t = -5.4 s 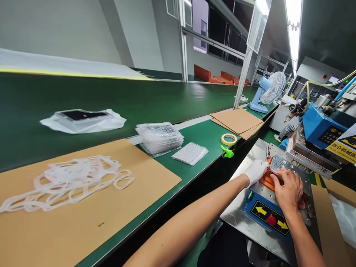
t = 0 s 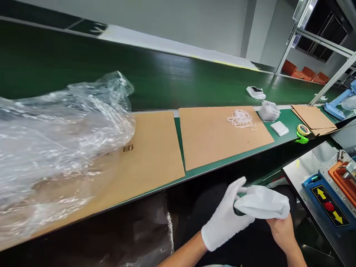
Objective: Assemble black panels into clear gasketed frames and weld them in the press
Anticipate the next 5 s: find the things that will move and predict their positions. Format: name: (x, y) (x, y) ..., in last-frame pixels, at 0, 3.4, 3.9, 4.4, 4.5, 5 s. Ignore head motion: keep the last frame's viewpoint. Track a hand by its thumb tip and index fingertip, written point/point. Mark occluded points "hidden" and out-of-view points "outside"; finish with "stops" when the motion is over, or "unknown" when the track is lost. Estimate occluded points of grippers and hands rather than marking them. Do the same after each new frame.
white protective bag: (264, 203) (120, 228) hidden hidden hidden hidden
left hand: (255, 213)/(248, 182) (120, 223)/(116, 225) (145, 226)/(150, 230) unknown
right hand: (263, 209)/(266, 196) (222, 207)/(228, 203) (239, 185)/(238, 186) (251, 129)/(253, 130) (254, 126)/(256, 128) (263, 105)/(265, 110)

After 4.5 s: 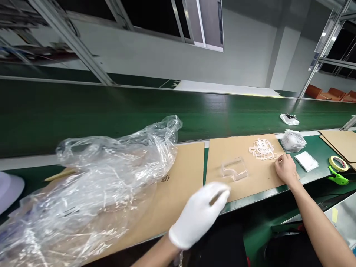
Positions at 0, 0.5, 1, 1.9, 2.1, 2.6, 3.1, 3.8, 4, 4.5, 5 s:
clear plastic frame: (234, 170) (240, 167) (239, 168) (241, 179) stops
thin white gasket: hidden (282, 144) (265, 173) (260, 177) (252, 185) (247, 183) (238, 184) (243, 176) (243, 174) (241, 172) (241, 173)
left hand: (227, 193)/(229, 196) (246, 173)/(244, 158) (245, 178)/(241, 154) (253, 170)/(256, 171) (245, 182)/(257, 181) (246, 193)/(250, 198) (233, 187)/(234, 165) (239, 174)/(238, 179) (240, 173)/(241, 175) (233, 169)/(233, 173) (231, 169)/(231, 173)
right hand: (276, 158)/(279, 161) (288, 143)/(289, 147) (267, 159)/(272, 167) (266, 178)/(266, 184) (267, 183)/(259, 180) (250, 190)/(244, 177) (246, 189)/(247, 173) (251, 174)/(253, 174) (249, 169)/(253, 169) (242, 163)/(245, 163) (240, 161)/(243, 162)

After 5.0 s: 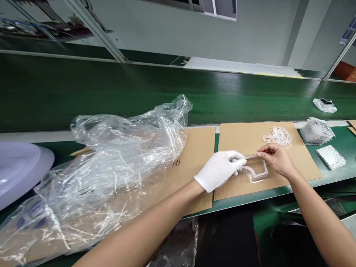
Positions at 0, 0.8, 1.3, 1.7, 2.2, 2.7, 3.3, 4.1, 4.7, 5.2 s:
left hand: (245, 161)/(245, 165) (246, 160)/(245, 164) (246, 160)/(246, 160) (244, 157)/(243, 159) (244, 156)/(243, 160) (246, 154)/(244, 160) (245, 157)/(243, 162) (249, 162)/(246, 153) (250, 166)/(248, 157) (253, 172)/(252, 154)
right hand: (256, 153)/(258, 153) (263, 167)/(264, 157) (263, 166)/(265, 159) (263, 166)/(264, 159) (259, 156)/(260, 155) (257, 156)/(260, 158) (257, 158)/(257, 159) (261, 163)/(266, 152) (255, 171)/(261, 154) (256, 177)/(262, 156)

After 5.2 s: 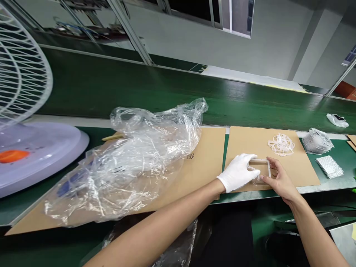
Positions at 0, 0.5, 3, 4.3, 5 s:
bubble wrap pouch: (329, 166) (329, 166) (338, 164) outside outside
black panel with gray border: hidden hidden (342, 167) outside outside
left hand: (257, 172)/(257, 157) (257, 170)/(256, 154) (336, 171)/(330, 174) outside outside
right hand: (260, 176)/(266, 159) (258, 182)/(266, 158) unknown

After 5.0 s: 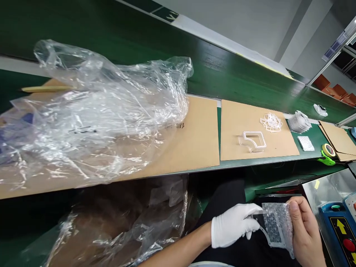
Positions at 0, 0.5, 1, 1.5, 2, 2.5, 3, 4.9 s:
bubble wrap pouch: (278, 225) (269, 244) (229, 212) (162, 202) hidden hidden hidden hidden
black panel with gray border: (269, 223) (269, 216) (265, 197) (272, 202) (267, 192) (263, 154) (254, 140) (254, 138)
left hand: (258, 228)/(263, 222) (264, 232)/(263, 216) (217, 210)/(214, 213) (167, 192)/(167, 195) (233, 204)/(233, 190) (260, 155)/(261, 150) (254, 140)/(252, 140) (252, 134)/(248, 135)
right hand: (295, 203)/(288, 209) (274, 248)/(268, 196) (271, 222)/(266, 179) (279, 218)/(272, 186) (279, 217)/(265, 177) (268, 175)/(272, 151) (251, 154)/(256, 133) (253, 151)/(254, 145)

